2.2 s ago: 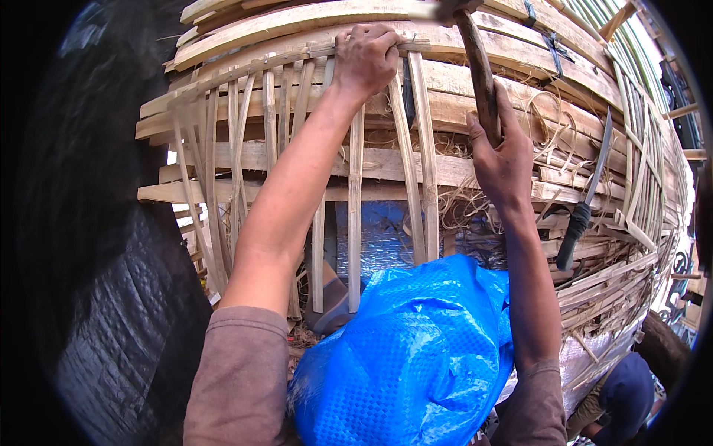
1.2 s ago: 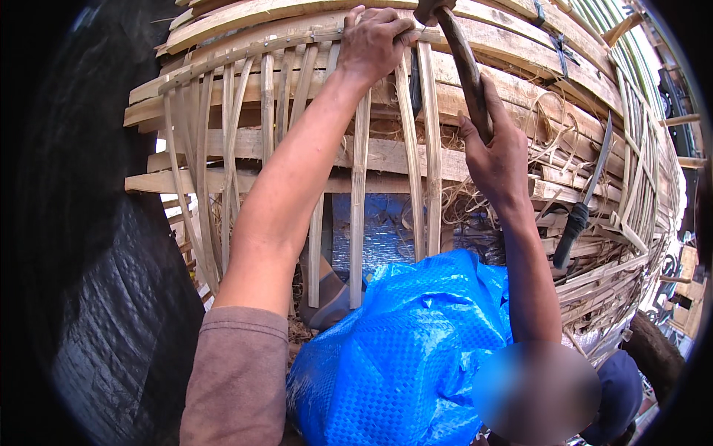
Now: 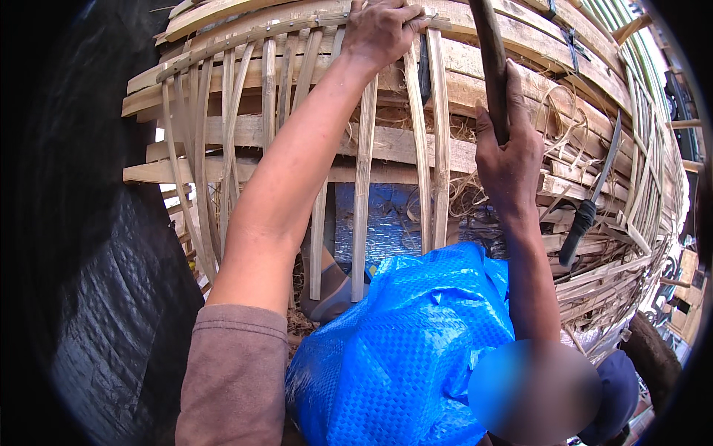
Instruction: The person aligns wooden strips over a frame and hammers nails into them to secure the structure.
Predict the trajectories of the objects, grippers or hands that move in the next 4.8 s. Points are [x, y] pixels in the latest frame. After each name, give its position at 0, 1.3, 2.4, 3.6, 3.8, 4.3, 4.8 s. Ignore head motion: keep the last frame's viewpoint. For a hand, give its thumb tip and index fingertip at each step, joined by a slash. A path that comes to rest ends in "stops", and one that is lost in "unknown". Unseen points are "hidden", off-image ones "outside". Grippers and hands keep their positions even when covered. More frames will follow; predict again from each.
hammer with wooden handle: [491, 50] [492, 60] [473, 57] [498, 73] stops
left hand: [427, 17]/[422, 12] [427, 16]/[424, 13] [432, 18]/[423, 12] [434, 17]/[417, 14] [438, 14]/[421, 12] [439, 7]/[419, 5] [441, 27]/[415, 16]
right hand: [483, 114]/[512, 64] [482, 119]/[506, 71] [478, 116]/[499, 66] [486, 122]/[514, 91] stops

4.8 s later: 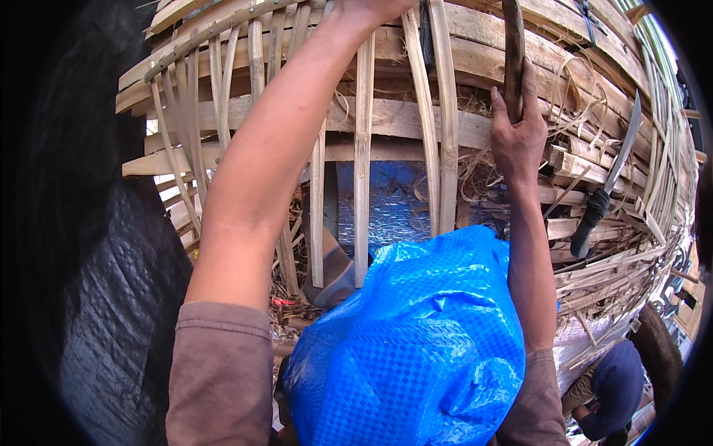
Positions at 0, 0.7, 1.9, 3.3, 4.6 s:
hammer with wooden handle: [514, 42] [516, 42] [502, 33] [535, 33] [534, 31]
right hand: [498, 93]/[530, 60] [500, 94]/[529, 61] [487, 87]/[519, 51] [514, 56]/[538, 38] [515, 59]/[538, 38]

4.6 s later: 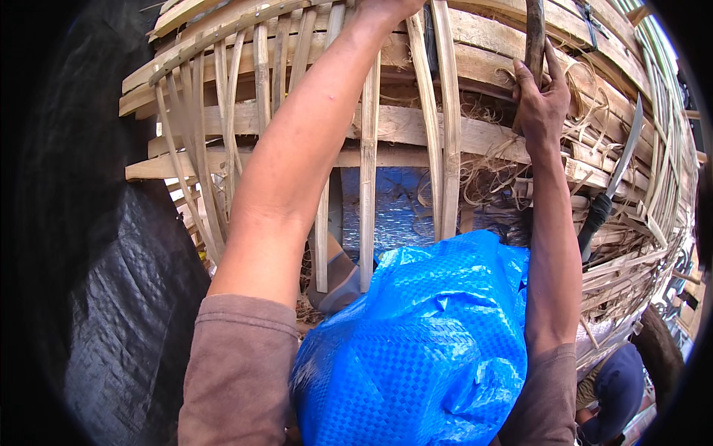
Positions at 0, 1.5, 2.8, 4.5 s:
hammer with wooden handle: [535, 36] [560, 18] [536, 26] [529, 28]
right hand: [516, 65]/[539, 42] [549, 34]/outside [543, 52]/outside [539, 57]/outside

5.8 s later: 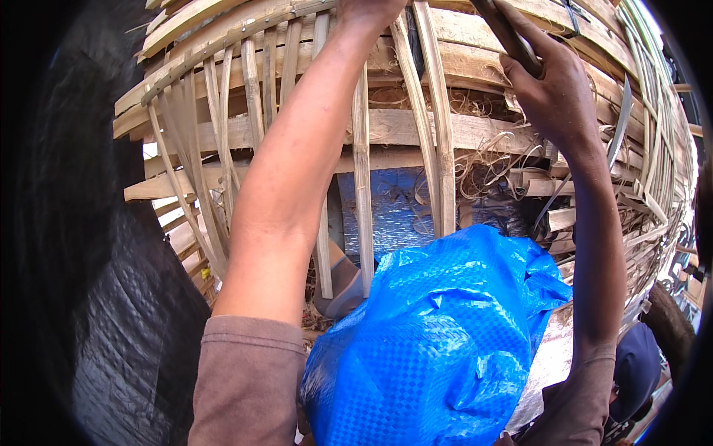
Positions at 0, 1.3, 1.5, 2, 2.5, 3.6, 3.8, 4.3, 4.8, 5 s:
hammer with wooden handle: [501, 26] [517, 29] [508, 38] [510, 35] [505, 27] [495, 28] [525, 18] [506, 24] [502, 27] [501, 29]
right hand: [526, 66]/[515, 6] [513, 57]/[528, 14] [501, 74]/[515, 40] [513, 67]/[519, 11] [525, 61]/outside [521, 64]/[510, 10] [528, 40]/outside [524, 58]/outside [523, 62]/outside [510, 70]/[498, 2]

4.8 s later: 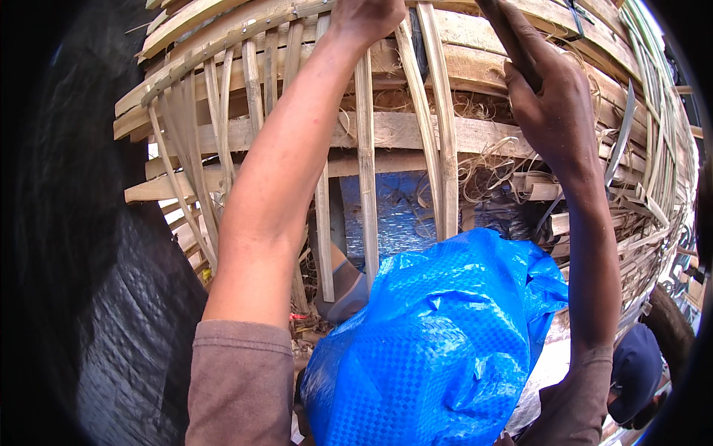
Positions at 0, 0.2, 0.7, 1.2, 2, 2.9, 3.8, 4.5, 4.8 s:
hammer with wooden handle: [505, 30] [504, 32] [505, 39] [501, 58] [500, 59] [497, 60] [509, 52] [495, 0] outside
right hand: [526, 67]/outside [512, 75]/[500, 4] [500, 85]/[515, 42] [489, 113]/[510, 86] [487, 110]/[509, 87] [482, 112]/[505, 88] [502, 97]/[511, 100] [522, 24]/[514, 34] [533, 19]/[530, 32]

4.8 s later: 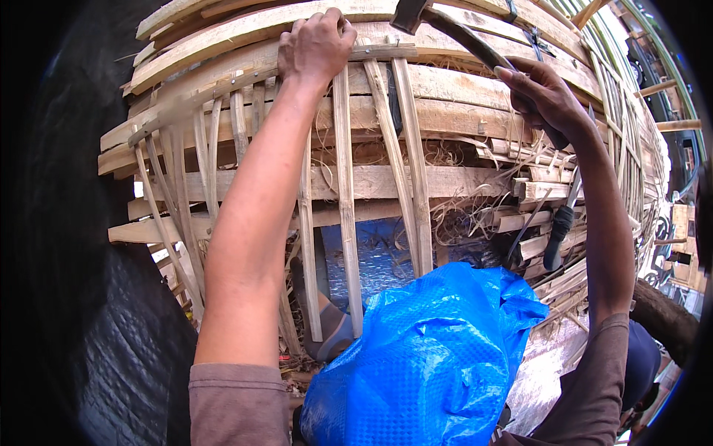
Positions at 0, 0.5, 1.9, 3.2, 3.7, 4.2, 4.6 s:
hammer with wooden handle: [474, 45] [512, 34] [468, 65] [447, 81] [468, 63] [446, 81] [451, 78]
right hand: [503, 70]/[499, 80] [515, 49]/[503, 44] [461, 103]/[470, 83] [459, 124]/[468, 97] [466, 104]/[472, 77] [459, 115]/[468, 82] [464, 114]/[475, 81]

